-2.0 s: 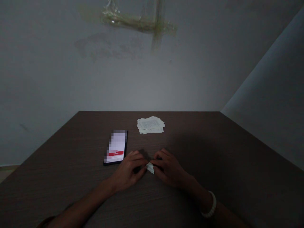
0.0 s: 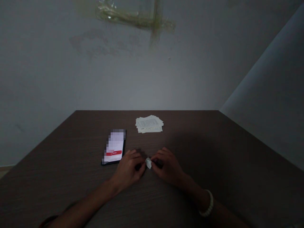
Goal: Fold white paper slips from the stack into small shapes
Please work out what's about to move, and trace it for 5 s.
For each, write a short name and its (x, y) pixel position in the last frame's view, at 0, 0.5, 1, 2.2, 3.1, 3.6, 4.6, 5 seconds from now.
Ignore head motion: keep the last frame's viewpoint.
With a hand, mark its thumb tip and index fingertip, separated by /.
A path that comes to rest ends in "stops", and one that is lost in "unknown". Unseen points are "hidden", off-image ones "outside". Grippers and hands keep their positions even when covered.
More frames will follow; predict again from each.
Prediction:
left hand: (145, 163)/(145, 167) (145, 164)/(149, 163) (146, 165)/(152, 164) (144, 175)/(152, 170) (144, 175)/(152, 173) (145, 175)/(151, 173) (145, 173)/(150, 172) (144, 170)/(151, 165)
right hand: (153, 164)/(152, 162) (155, 164)/(150, 161) (154, 164)/(151, 162) (154, 165)/(153, 164) (154, 164)/(151, 163) (156, 167)/(156, 168) (157, 170)/(155, 171) (157, 170)/(157, 171)

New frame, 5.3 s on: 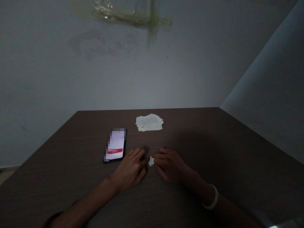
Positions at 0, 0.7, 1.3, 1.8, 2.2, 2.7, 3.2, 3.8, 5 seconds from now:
small folded white paper slip: (152, 161) (152, 160) (152, 162) (151, 162) (149, 161) (150, 162) (149, 159) (149, 159) (149, 156)
left hand: (145, 167)/(151, 161) (144, 172)/(152, 167) (145, 171)/(152, 170) (149, 165)/(149, 160) (147, 163)/(149, 166) (148, 163)/(149, 165) (147, 162)/(149, 160) (144, 160)/(148, 160) (147, 161)/(148, 157)
right hand: (158, 166)/(157, 167) (158, 166)/(156, 166) (156, 159)/(157, 161) (154, 164)/(154, 160) (152, 162)/(155, 162) (153, 162)/(153, 165) (153, 160)/(152, 161) (153, 161)/(152, 162) (155, 159)/(152, 161)

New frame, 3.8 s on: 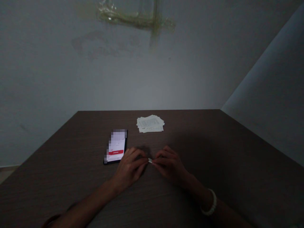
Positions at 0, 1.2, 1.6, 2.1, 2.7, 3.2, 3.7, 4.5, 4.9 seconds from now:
left hand: (145, 162)/(149, 162) (148, 163)/(149, 159) (148, 162)/(149, 159) (147, 162)/(149, 159) (144, 164)/(149, 161) (143, 167)/(152, 160) (146, 166)/(151, 162) (145, 166)/(150, 166) (148, 167)/(151, 168)
right hand: (154, 163)/(153, 164) (156, 161)/(154, 164) (154, 162)/(154, 163) (159, 161)/(156, 160) (162, 159)/(157, 158) (161, 162)/(154, 158) (155, 161)/(156, 163) (157, 163)/(157, 165) (155, 164)/(156, 165)

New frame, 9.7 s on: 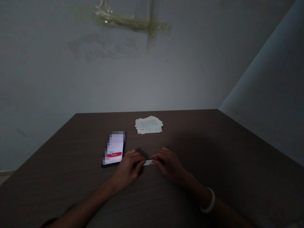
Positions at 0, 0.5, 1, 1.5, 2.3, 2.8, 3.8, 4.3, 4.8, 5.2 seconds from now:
left hand: (145, 161)/(145, 166) (144, 164)/(151, 165) (144, 168)/(149, 169) (145, 170)/(152, 167) (146, 168)/(153, 164) (145, 170)/(153, 164) (145, 169)/(149, 167) (144, 169)/(148, 165) (144, 167)/(149, 163) (145, 169)/(153, 162)
right hand: (153, 161)/(152, 161) (154, 161)/(154, 162) (157, 166)/(153, 163) (158, 165)/(152, 158) (160, 162)/(158, 162) (154, 158)/(160, 161) (156, 157)/(157, 159) (154, 159)/(157, 160) stops

